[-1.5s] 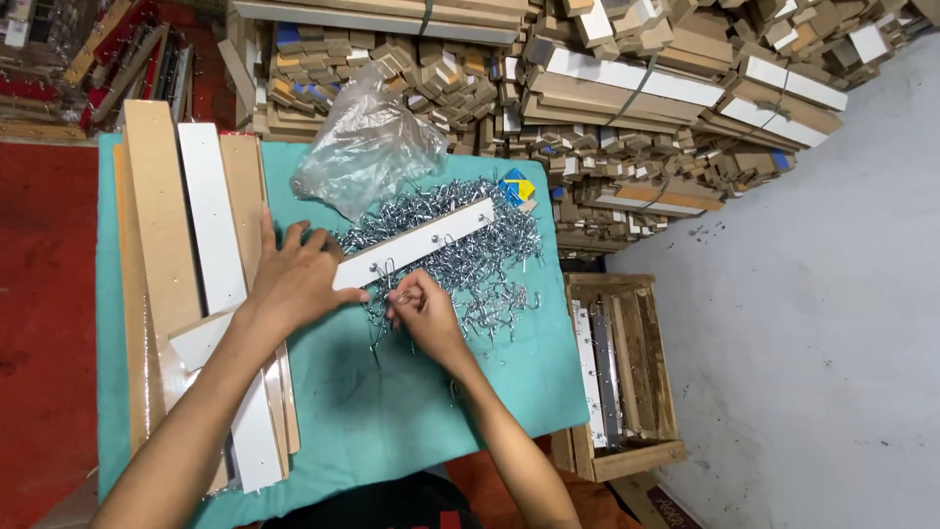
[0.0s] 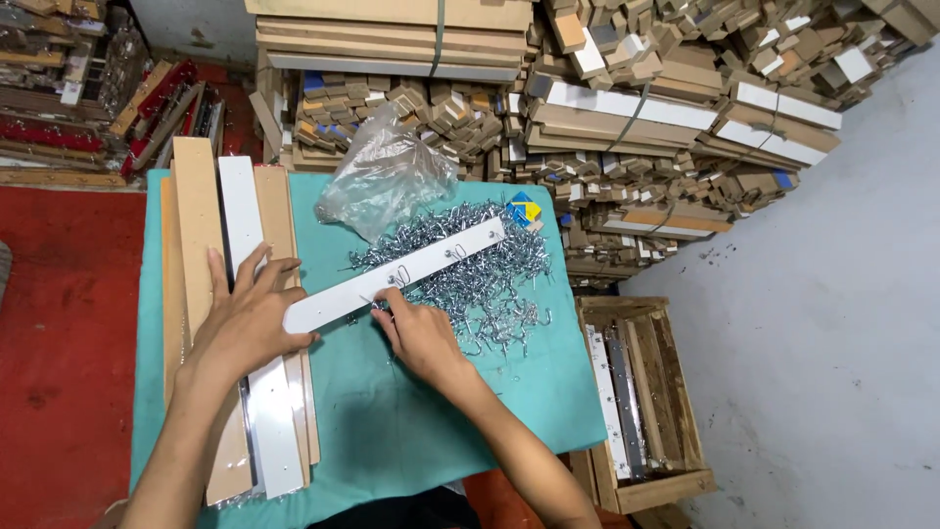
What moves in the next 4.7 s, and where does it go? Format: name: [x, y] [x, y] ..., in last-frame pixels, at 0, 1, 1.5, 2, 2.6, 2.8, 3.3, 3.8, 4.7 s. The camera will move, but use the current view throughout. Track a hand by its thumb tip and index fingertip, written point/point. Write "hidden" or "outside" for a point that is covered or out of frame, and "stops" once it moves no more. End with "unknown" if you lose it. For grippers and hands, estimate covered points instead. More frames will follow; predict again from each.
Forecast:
metal screw hook: [376, 304] [344, 317] [345, 312] [346, 315] hidden hidden hidden [333, 327] [335, 321]
right hand: [378, 314]/[379, 299] [349, 327]/[342, 316] [351, 320]/[342, 310] [353, 320]/[344, 313] [331, 321]/[328, 320] [330, 321]/[332, 306] [330, 327]/[336, 313] [334, 333]/[353, 330] [330, 337]/[360, 336]

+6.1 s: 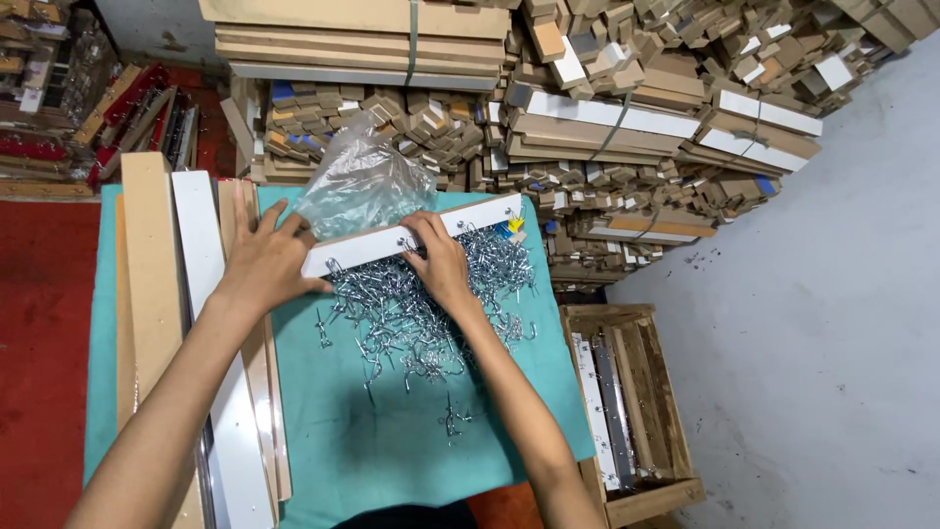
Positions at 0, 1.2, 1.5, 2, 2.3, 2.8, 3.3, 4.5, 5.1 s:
metal screw hook: hidden hidden hidden [350, 331] [327, 361] [324, 359] [299, 325] [281, 320] [277, 320]
left hand: [321, 286]/[307, 245] [311, 272]/[303, 282] [311, 273]/[303, 285] [316, 275]/[304, 288] [315, 275]/[304, 287] [315, 272]/[303, 286] [317, 275]/[302, 288] [322, 277]/[299, 292] [325, 280]/[290, 292]
right hand: [401, 251]/[400, 224] [367, 339]/[361, 331] [379, 337]/[374, 332] [364, 336]/[359, 323] [344, 360]/[334, 345] [345, 354]/[342, 350] [314, 346]/[321, 342] [291, 328]/[298, 335] [284, 333]/[295, 336]

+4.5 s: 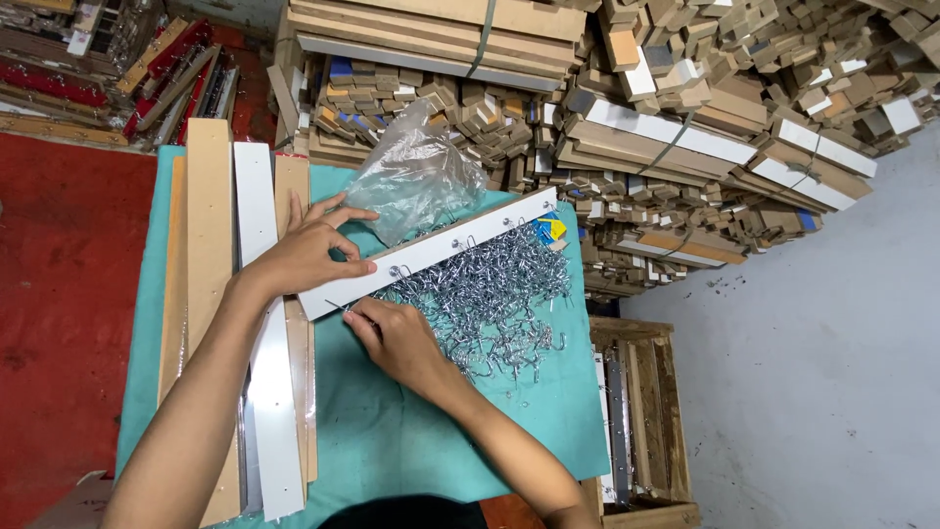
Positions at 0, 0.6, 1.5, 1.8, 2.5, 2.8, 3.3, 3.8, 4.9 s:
white-faced wooden hook rail: [430, 251] [431, 251] [428, 249] [433, 254] [411, 262] [404, 263] [381, 280] [362, 303] [325, 291]
metal screw hook: [399, 272] [396, 273] [392, 273] [397, 275] [368, 284] [366, 282] hidden hidden hidden
metal screw hook: [338, 307] [333, 306] [325, 305] [327, 306] [287, 314] [283, 308] [310, 313] hidden [184, 379]
long tan wooden plank: [209, 294] [209, 294] [209, 294] [209, 294] [245, 327] [240, 333] [274, 305] stops
left hand: [378, 267]/[352, 278] [379, 270]/[343, 277] [374, 272]/[343, 275] [382, 263]/[352, 274] [268, 202]/[257, 148] [278, 192]/[259, 153] [341, 228]/[334, 196] [407, 282]/[406, 268] [402, 286]/[385, 260]
right hand: [348, 316]/[352, 324] [336, 320]/[346, 324] [437, 280]/[432, 244] [425, 257]/[409, 237] [408, 265]/[388, 238] [410, 265]/[389, 235] [353, 281]/[338, 263] [431, 303]/[429, 273] [467, 310]/[467, 299]

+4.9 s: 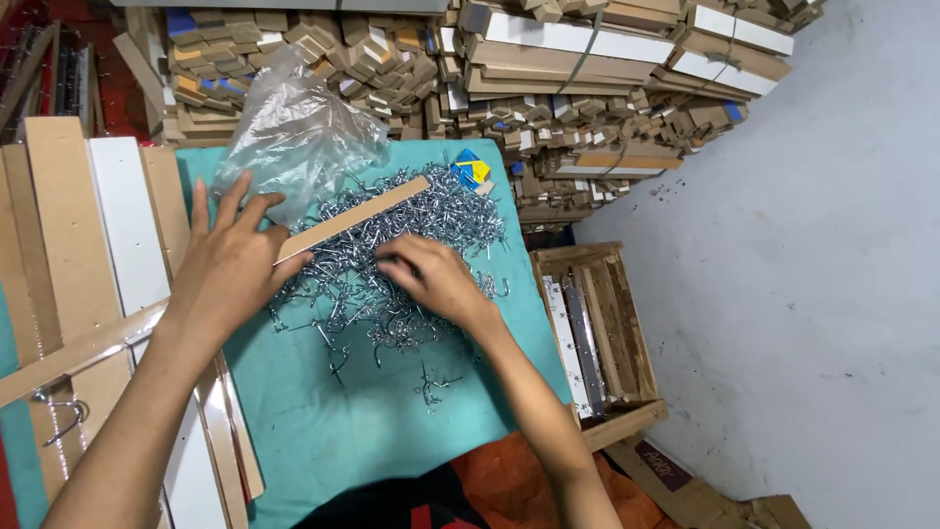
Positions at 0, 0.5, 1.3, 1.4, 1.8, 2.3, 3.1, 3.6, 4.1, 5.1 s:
right hand: [383, 270]/[381, 258] [375, 330]/[370, 327] [380, 330]/[371, 328] [377, 330]/[370, 328] [373, 319]/[369, 318] [378, 327]/[369, 331] [371, 291]/[361, 277] [412, 230]/[386, 200] [399, 199]/[395, 190] [392, 199]/[394, 201]

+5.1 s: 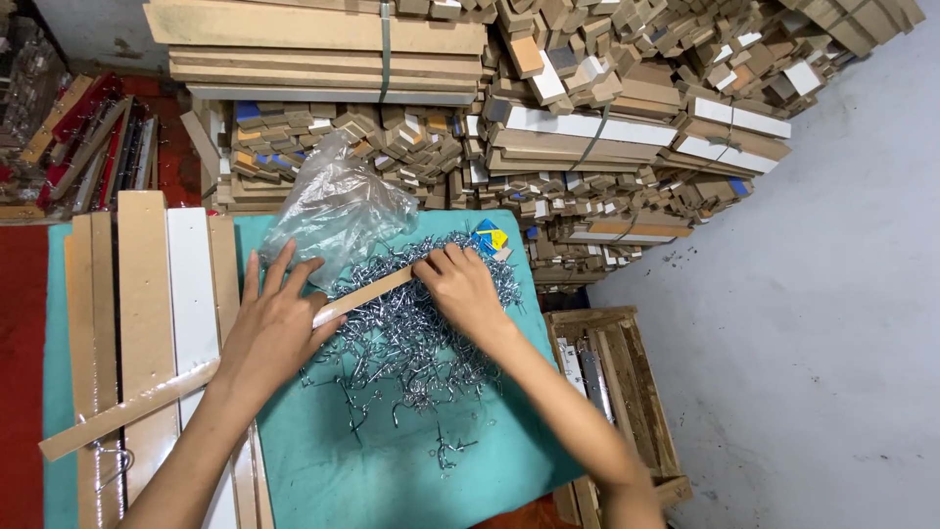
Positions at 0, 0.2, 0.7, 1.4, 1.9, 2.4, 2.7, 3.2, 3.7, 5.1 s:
left hand: [339, 321]/[320, 308] [339, 320]/[321, 307] [337, 318]/[318, 306] [337, 314]/[319, 301] [339, 317]/[320, 302] [341, 316]/[330, 291] [341, 318]/[336, 284] [343, 315]/[331, 297] stops

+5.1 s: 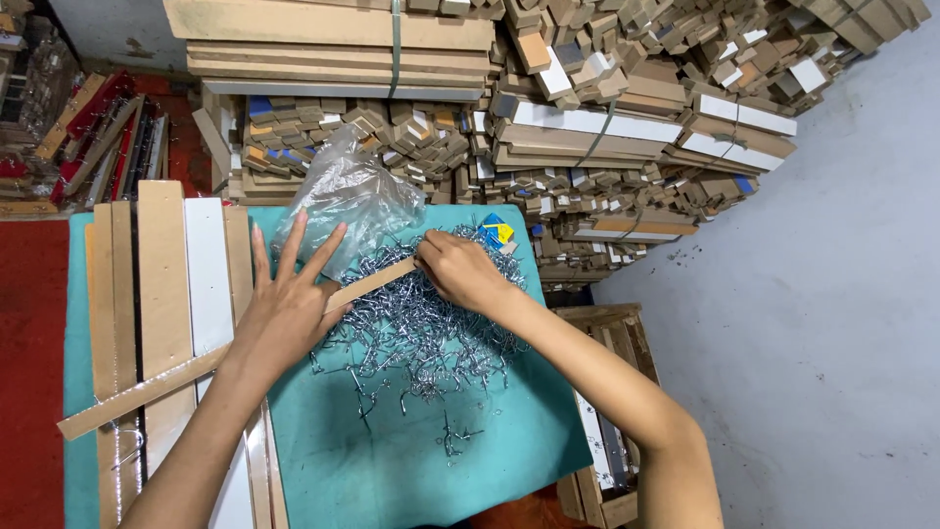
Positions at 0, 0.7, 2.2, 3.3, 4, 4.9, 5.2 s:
white-faced wooden hook rail: [266, 335] [265, 336] [266, 337] [266, 329] [381, 305] [364, 295] [366, 297]
metal screw hook: [126, 441] [125, 442] [127, 447] [119, 437] [301, 413] hidden hidden
left hand: [345, 306]/[335, 290] [345, 307]/[333, 291] [346, 310]/[335, 293] [345, 310]/[334, 293] [360, 323]/[331, 293] [345, 329]/[316, 311] [348, 329]/[312, 316]
right hand: [425, 254]/[426, 258] [417, 260]/[423, 262] [420, 267]/[421, 260] [359, 283]/[358, 275] [435, 272]/[425, 254] [430, 281]/[421, 248] [414, 308]/[414, 277]

